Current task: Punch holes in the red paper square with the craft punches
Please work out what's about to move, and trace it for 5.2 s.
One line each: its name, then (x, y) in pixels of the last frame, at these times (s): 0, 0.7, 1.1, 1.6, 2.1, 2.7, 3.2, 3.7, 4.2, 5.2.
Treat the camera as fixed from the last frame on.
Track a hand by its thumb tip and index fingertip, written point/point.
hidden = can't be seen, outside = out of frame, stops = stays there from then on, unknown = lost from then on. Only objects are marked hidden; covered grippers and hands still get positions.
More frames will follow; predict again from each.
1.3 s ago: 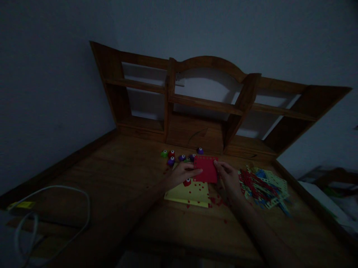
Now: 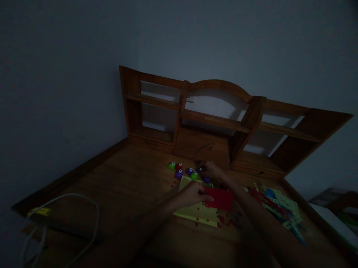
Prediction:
red paper square: (218, 199) (217, 194) (217, 190) (217, 185) (212, 177) (194, 159) (196, 164) (205, 171) stops
green craft punch: (172, 165) (172, 165) (172, 165) (172, 165) (190, 164) (212, 163) (220, 182) (217, 183) stops
left hand: (214, 200)/(202, 202) (213, 196)/(204, 201) (212, 193)/(202, 199) (211, 189)/(208, 193) (208, 183)/(204, 190) (195, 165)/(194, 173) (201, 172)/(201, 175) (209, 182)/(205, 187) (209, 184)/(206, 183) (209, 185)/(207, 185)
right hand: (202, 173)/(197, 171) (201, 174)/(197, 170) (190, 166)/(186, 160) (177, 170)/(173, 162) unknown

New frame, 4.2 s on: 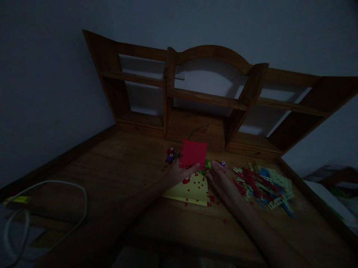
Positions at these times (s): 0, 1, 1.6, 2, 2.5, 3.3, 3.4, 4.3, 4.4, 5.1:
red paper square: (193, 155) (194, 155) (196, 158) (197, 159) (197, 159) (198, 160) (197, 160) (195, 160) stops
green craft punch: (209, 165) (208, 165) (205, 168) (205, 171) (205, 172) (205, 172) (204, 172) (204, 173) (204, 173) (202, 170)
left hand: (199, 165)/(196, 165) (199, 166)/(197, 167) (200, 168)/(198, 173) (200, 171)/(197, 173) (201, 172)/(198, 176) (203, 172)/(197, 180) (202, 171)/(196, 181) (211, 177)/(207, 177) (211, 176)/(207, 178) (199, 161)/(203, 161)
right hand: (213, 165)/(212, 164) (212, 166)/(211, 164) (208, 168)/(206, 167) (207, 169)/(206, 168) (207, 169)/(206, 169) (205, 171)/(205, 170) (205, 171)/(205, 171) (203, 175)/(204, 171) (202, 174)/(203, 171) (207, 169)/(203, 168)

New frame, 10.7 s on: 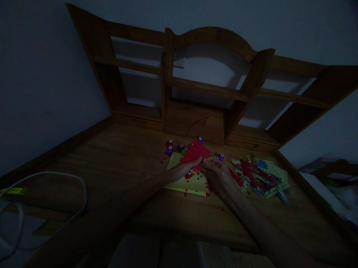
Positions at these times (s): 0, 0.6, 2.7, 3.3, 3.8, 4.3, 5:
red paper square: (195, 153) (194, 152) (194, 153) (194, 152) (189, 147) (186, 142) (186, 139)
green craft punch: (204, 163) (204, 160) (204, 161) (205, 159) (211, 160) (201, 169) (195, 168)
left hand: (201, 156)/(207, 159) (200, 154)/(206, 156) (201, 156)/(206, 155) (200, 154)/(206, 157) (197, 148)/(205, 152) (193, 145)/(195, 149) unknown
right hand: (205, 162)/(206, 161) (208, 158)/(206, 157) (207, 159)/(207, 158) (209, 157)/(207, 157) (215, 155)/(211, 158) (198, 170)/(197, 163) (213, 157)/(211, 158)

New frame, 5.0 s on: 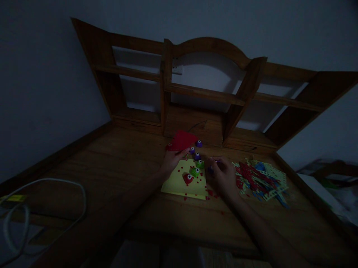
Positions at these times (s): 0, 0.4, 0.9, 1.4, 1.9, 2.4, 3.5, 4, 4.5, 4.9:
red paper square: (185, 143) (185, 141) (183, 145) (185, 144) (185, 146) (187, 147) (185, 146) (184, 145) (189, 147) (194, 149)
purple craft punch: (211, 170) (211, 170) (211, 170) (211, 170) (211, 170) (211, 170) (211, 170) (212, 168) (215, 161) (210, 163)
right hand: (212, 160)/(210, 161) (226, 151)/(222, 151) (218, 160)/(215, 160) (220, 158)/(217, 159) (217, 160)/(215, 160) (217, 160)/(215, 160) (223, 164)/(218, 157) (213, 172)/(210, 168) (213, 164)/(213, 156) (211, 168)/(210, 161)

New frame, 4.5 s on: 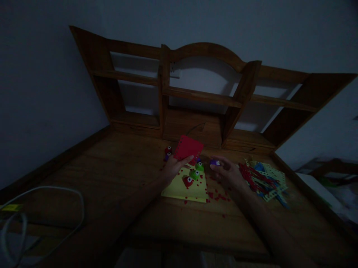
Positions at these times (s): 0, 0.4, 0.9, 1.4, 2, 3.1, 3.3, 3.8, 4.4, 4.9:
red paper square: (189, 150) (193, 152) (197, 156) (198, 158) (199, 160) (196, 158) (196, 157) (196, 158) (197, 159) (197, 162)
purple craft punch: (215, 164) (209, 166) (207, 168) (207, 170) (206, 173) (204, 171) (205, 171) (208, 171) (206, 172) (207, 174)
left hand: (193, 157)/(192, 153) (196, 161)/(196, 159) (199, 163)/(199, 161) (200, 166)/(199, 164) (200, 170)/(200, 171) (199, 165)/(201, 166) (200, 166)/(201, 165) (200, 167)/(201, 166) (200, 168)/(200, 168) (201, 170)/(202, 169)
right hand: (212, 166)/(213, 159) (211, 171)/(210, 163) (206, 174)/(209, 168) (207, 172)/(208, 169) (207, 172)/(206, 172) (207, 169)/(206, 171) (208, 169)/(207, 172) (210, 167)/(208, 170) (208, 168)/(208, 172) (209, 169)/(209, 174)

